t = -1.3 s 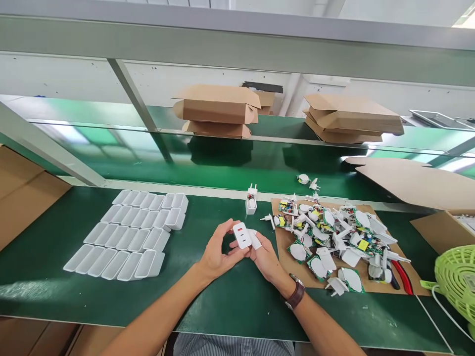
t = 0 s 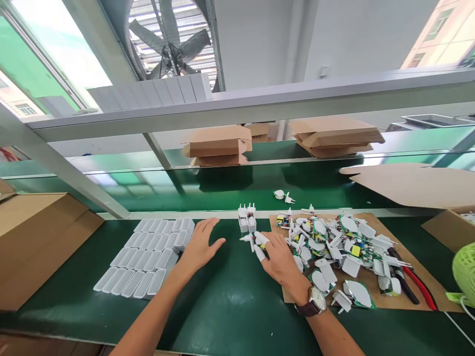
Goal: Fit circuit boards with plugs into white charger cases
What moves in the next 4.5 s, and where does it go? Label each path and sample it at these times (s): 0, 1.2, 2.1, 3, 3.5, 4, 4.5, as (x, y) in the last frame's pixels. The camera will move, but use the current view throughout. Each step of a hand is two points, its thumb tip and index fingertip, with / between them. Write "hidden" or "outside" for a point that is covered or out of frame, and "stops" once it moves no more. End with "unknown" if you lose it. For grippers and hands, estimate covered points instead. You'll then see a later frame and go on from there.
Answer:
white charger case: (180, 242) (224, 255) (225, 249) (227, 252) stops
circuit board with plug: (258, 242) (239, 270) (241, 247) (232, 250) stops
left hand: (218, 237)/(218, 221) (230, 267)/(228, 236) (227, 260)/(226, 230) (231, 257)/(232, 237) stops
right hand: (264, 246)/(254, 239) (250, 271)/(240, 257) (253, 255)/(243, 240) (245, 261)/(234, 244) stops

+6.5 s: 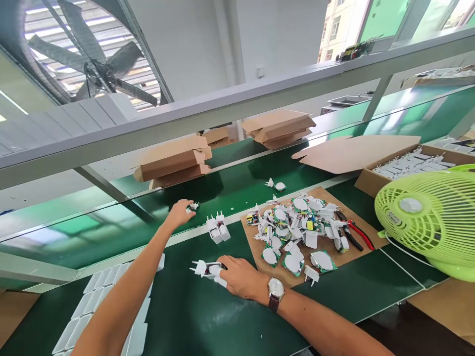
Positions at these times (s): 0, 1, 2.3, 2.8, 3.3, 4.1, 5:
white charger case: (214, 270) (215, 271) (213, 270) (213, 272) (199, 246) (209, 240) (208, 240)
circuit board with plug: (204, 268) (205, 269) (216, 256) (207, 263) (195, 240) (207, 231) (202, 231)
white charger case: (154, 261) (154, 261) (154, 261) (154, 261) (154, 261) (154, 261) (188, 260)
circuit board with plug: (276, 185) (276, 185) (276, 185) (276, 185) (276, 185) (276, 185) (219, 267)
right hand: (225, 278)/(224, 278) (226, 276)/(218, 277) (217, 267)/(211, 262) (215, 264)/(209, 269) (226, 254)/(221, 245) unknown

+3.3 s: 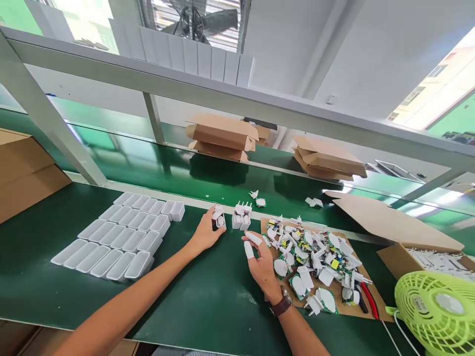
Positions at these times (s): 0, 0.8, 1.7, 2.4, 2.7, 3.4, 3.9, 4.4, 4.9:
white charger case: (219, 221) (229, 221) stops
circuit board with plug: (218, 214) (229, 212) stops
white charger case: (177, 211) (177, 211) (205, 226) (217, 244) (219, 244) stops
circuit board with plug: (258, 199) (258, 199) (238, 246) (240, 247) (230, 251) (228, 251) (229, 250) (229, 254) (219, 243)
left hand: (223, 228)/(217, 207) (226, 228)/(227, 208) (199, 231)/(202, 233) (220, 256)/(219, 226) (221, 251)/(221, 226) (223, 253)/(226, 228) (223, 254)/(226, 227) (223, 258)/(228, 230) (223, 251)/(224, 226)

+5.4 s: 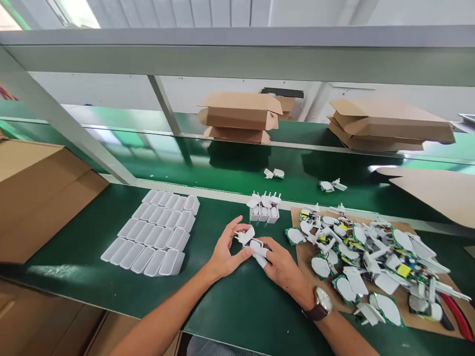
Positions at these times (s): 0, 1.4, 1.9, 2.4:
white charger case: (255, 245) (255, 252) (232, 223) (238, 219)
circuit board with plug: (247, 237) (254, 239) (232, 218) (240, 205)
left hand: (248, 249)/(240, 220) (258, 261)/(248, 235) (239, 230)/(225, 209) (229, 193)/(234, 179)
right hand: (261, 254)/(248, 248) (263, 247)/(249, 245) (275, 232)/(274, 217) (264, 247)/(262, 231)

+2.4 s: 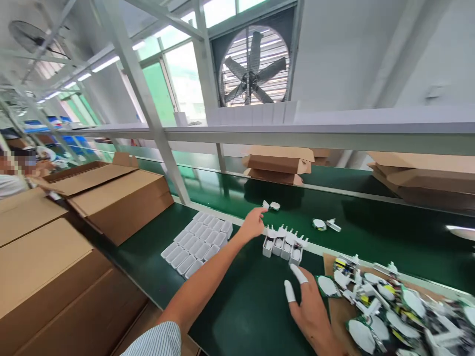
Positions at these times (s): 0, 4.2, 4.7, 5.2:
circuit board with plug: (271, 206) hidden hidden (276, 287)

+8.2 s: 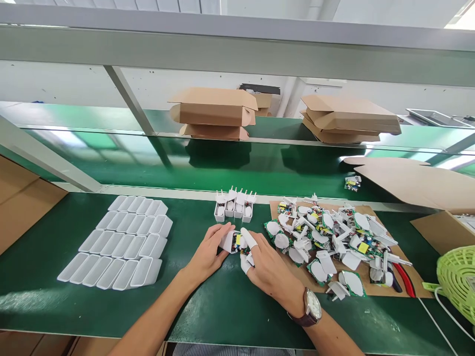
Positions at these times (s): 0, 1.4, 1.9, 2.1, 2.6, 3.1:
white charger case: (229, 241) hidden hidden hidden (232, 244) (232, 253)
circuit board with plug: (240, 242) hidden hidden hidden (220, 238) (231, 233)

